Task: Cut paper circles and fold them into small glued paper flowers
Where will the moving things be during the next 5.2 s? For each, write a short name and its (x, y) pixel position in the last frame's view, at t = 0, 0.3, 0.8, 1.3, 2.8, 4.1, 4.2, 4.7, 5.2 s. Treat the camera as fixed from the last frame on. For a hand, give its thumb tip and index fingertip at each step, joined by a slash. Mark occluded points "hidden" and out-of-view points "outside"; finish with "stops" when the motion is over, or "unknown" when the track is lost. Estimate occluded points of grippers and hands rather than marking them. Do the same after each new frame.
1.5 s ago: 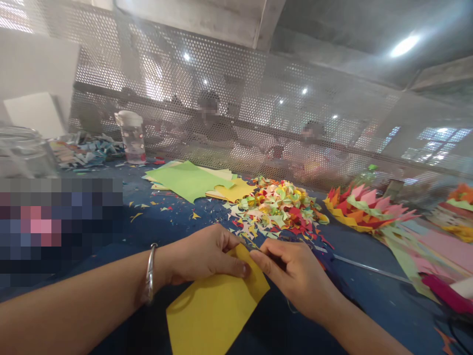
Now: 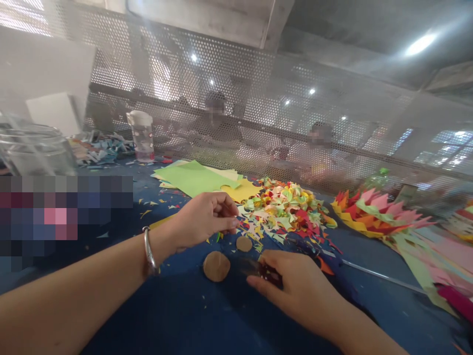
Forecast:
dark red thread snips: (266, 273) (265, 284) (266, 291) stops
thin yellow paper strip: (253, 246) (252, 246) (253, 270) (257, 274) hidden (262, 251) (262, 251) (261, 252) (259, 256)
left hand: (243, 224)/(236, 219) (246, 233)/(242, 225) (250, 248)/(245, 240) (256, 249)/(247, 240) (246, 232)/(254, 210) (274, 248)/(262, 254) (274, 250)/(262, 256) (265, 256)/(262, 260) (261, 261)/(261, 263)
right hand: (250, 278)/(268, 284) (250, 298)/(268, 289) (263, 277)/(256, 270) (264, 269)/(258, 275) (283, 255)/(279, 260) (270, 256)/(265, 258) (270, 255)/(265, 258) (264, 255)/(266, 262) (262, 255)/(264, 264)

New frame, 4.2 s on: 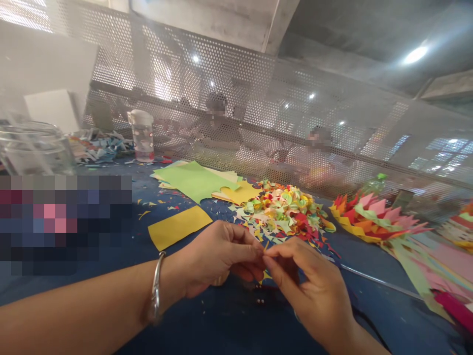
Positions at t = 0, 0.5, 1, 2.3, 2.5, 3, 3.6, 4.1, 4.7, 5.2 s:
thin yellow paper strip: (264, 255) (262, 257) (260, 261) (260, 264) (261, 263) (257, 235) (247, 223) (254, 231) (258, 243) (258, 249)
thin blue paintbrush: hidden hidden hidden hidden hidden hidden (295, 249) (305, 253) (288, 245) (282, 258)
left hand: (276, 255)/(263, 260) (267, 261)/(263, 265) (263, 266)/(262, 267) (255, 272)/(259, 274) (254, 272)/(258, 274) (261, 247)/(256, 243) (253, 229)/(249, 228) (260, 244)/(254, 243) (264, 255)/(259, 250) (261, 258)/(259, 252)
right hand: (272, 259)/(267, 263) (266, 259)/(267, 266) (263, 259)/(265, 269) (263, 260)/(266, 267) (265, 257)/(266, 267) (289, 235)/(292, 247) (299, 266)/(300, 270) (304, 269)/(310, 280) (289, 259)/(295, 267) (285, 264)/(289, 271)

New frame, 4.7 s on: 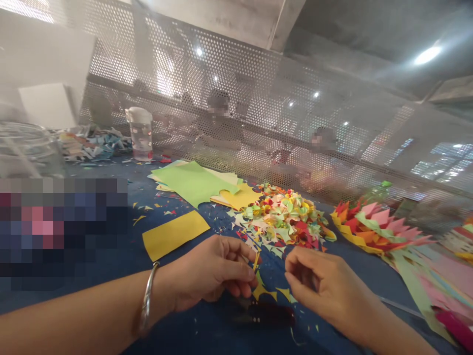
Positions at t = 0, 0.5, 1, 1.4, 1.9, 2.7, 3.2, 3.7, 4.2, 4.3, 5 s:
thin yellow paper strip: (256, 260) (256, 267) (259, 280) (249, 300) (251, 318) (252, 298) (250, 304) (251, 302) (250, 302) stops
thin blue paintbrush: (288, 262) (281, 276) (282, 286) (279, 297) (282, 308) (281, 299) (280, 299) (279, 299) (279, 299) (279, 299) (277, 303)
left hand: (263, 277)/(257, 267) (260, 279)/(257, 269) (270, 294)/(266, 284) (271, 271)/(256, 293) (273, 306)/(260, 319) (267, 293)/(265, 292) (268, 299)/(262, 289) (268, 286)/(263, 288) (269, 291)/(262, 292) (268, 293)/(261, 292) (268, 299)/(260, 299)
right hand: (288, 278)/(294, 288) (284, 283)/(289, 292) (286, 291)/(290, 300) (282, 307)/(286, 314) (287, 314)/(293, 320) (280, 299)/(288, 316) (280, 305)/(287, 323) (282, 308)/(290, 325) (278, 306)/(286, 323) (279, 307)/(287, 324) (275, 310)/(287, 325)

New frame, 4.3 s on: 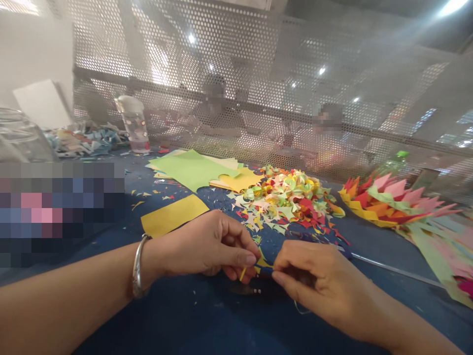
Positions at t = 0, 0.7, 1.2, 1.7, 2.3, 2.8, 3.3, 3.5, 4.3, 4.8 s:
thin yellow paper strip: (244, 272) (243, 274) (254, 271) (246, 271) (251, 267) (255, 265) (255, 264) (255, 264) hidden hidden
thin blue paintbrush: (276, 269) (275, 273) (275, 272) (276, 273) (274, 270) (275, 269) (276, 271) (274, 271) (276, 258) (279, 255)
left hand: (262, 261)/(256, 262) (263, 267)/(255, 268) (262, 273)/(255, 263) (265, 258)/(254, 264) (263, 264)/(257, 264) (260, 271)/(256, 258) (263, 264)/(258, 250) (260, 270)/(258, 252) (254, 246)/(251, 234) (252, 245)/(251, 232)
right hand: (277, 277)/(285, 292) (272, 279)/(285, 293) (273, 276)/(287, 294) (275, 277)/(291, 295) (272, 276)/(285, 292) (272, 275)/(285, 288) (274, 276)/(287, 288) (274, 276)/(283, 285) (277, 259)/(285, 274) (279, 256)/(287, 275)

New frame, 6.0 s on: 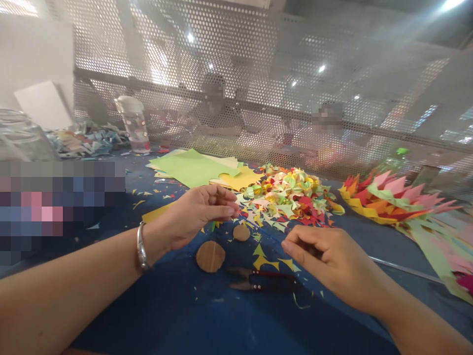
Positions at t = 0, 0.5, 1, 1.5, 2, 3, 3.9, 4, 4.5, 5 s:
thin blue paintbrush: (285, 243) (285, 241) (288, 235) (295, 221) (332, 204) (355, 244) (358, 245) (358, 245) (358, 246) (358, 238)
left hand: (239, 212)/(235, 203) (247, 227)/(247, 219) (247, 224)/(243, 217) (246, 216)/(238, 209) (251, 226)/(245, 219) (255, 223)/(248, 221) (256, 225)/(253, 226) (258, 228)/(253, 225) (261, 231)/(251, 227) (249, 229)/(248, 225)
right hand: (283, 246)/(297, 265) (283, 246)/(297, 266) (287, 238)/(296, 259) (294, 224)/(299, 238) (309, 222)/(311, 231) (301, 241)/(294, 236) (301, 241)/(293, 236) (301, 240)/(293, 236) (299, 242)/(292, 237) (303, 239)/(298, 241)

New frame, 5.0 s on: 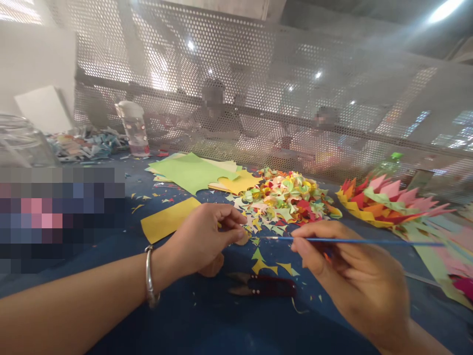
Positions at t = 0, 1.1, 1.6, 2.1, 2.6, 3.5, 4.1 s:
thin blue paintbrush: (353, 242) (290, 229) (280, 259) (272, 249) hidden hidden hidden
small green and yellow paper flower: hidden (216, 226) (218, 223) (223, 226) (253, 248) (257, 252) (259, 257)
left hand: (247, 233)/(247, 229) (220, 208)/(216, 215) (217, 226)/(219, 219) (217, 222)/(222, 224) (240, 245)/(251, 246) (238, 249)/(252, 251) (243, 254)/(255, 258)
right hand: (300, 243)/(295, 245) (285, 241)/(312, 257) (281, 254)/(293, 266) (273, 251)/(285, 266) (264, 254)/(268, 266) (266, 253)/(268, 266) (269, 256)/(266, 266)

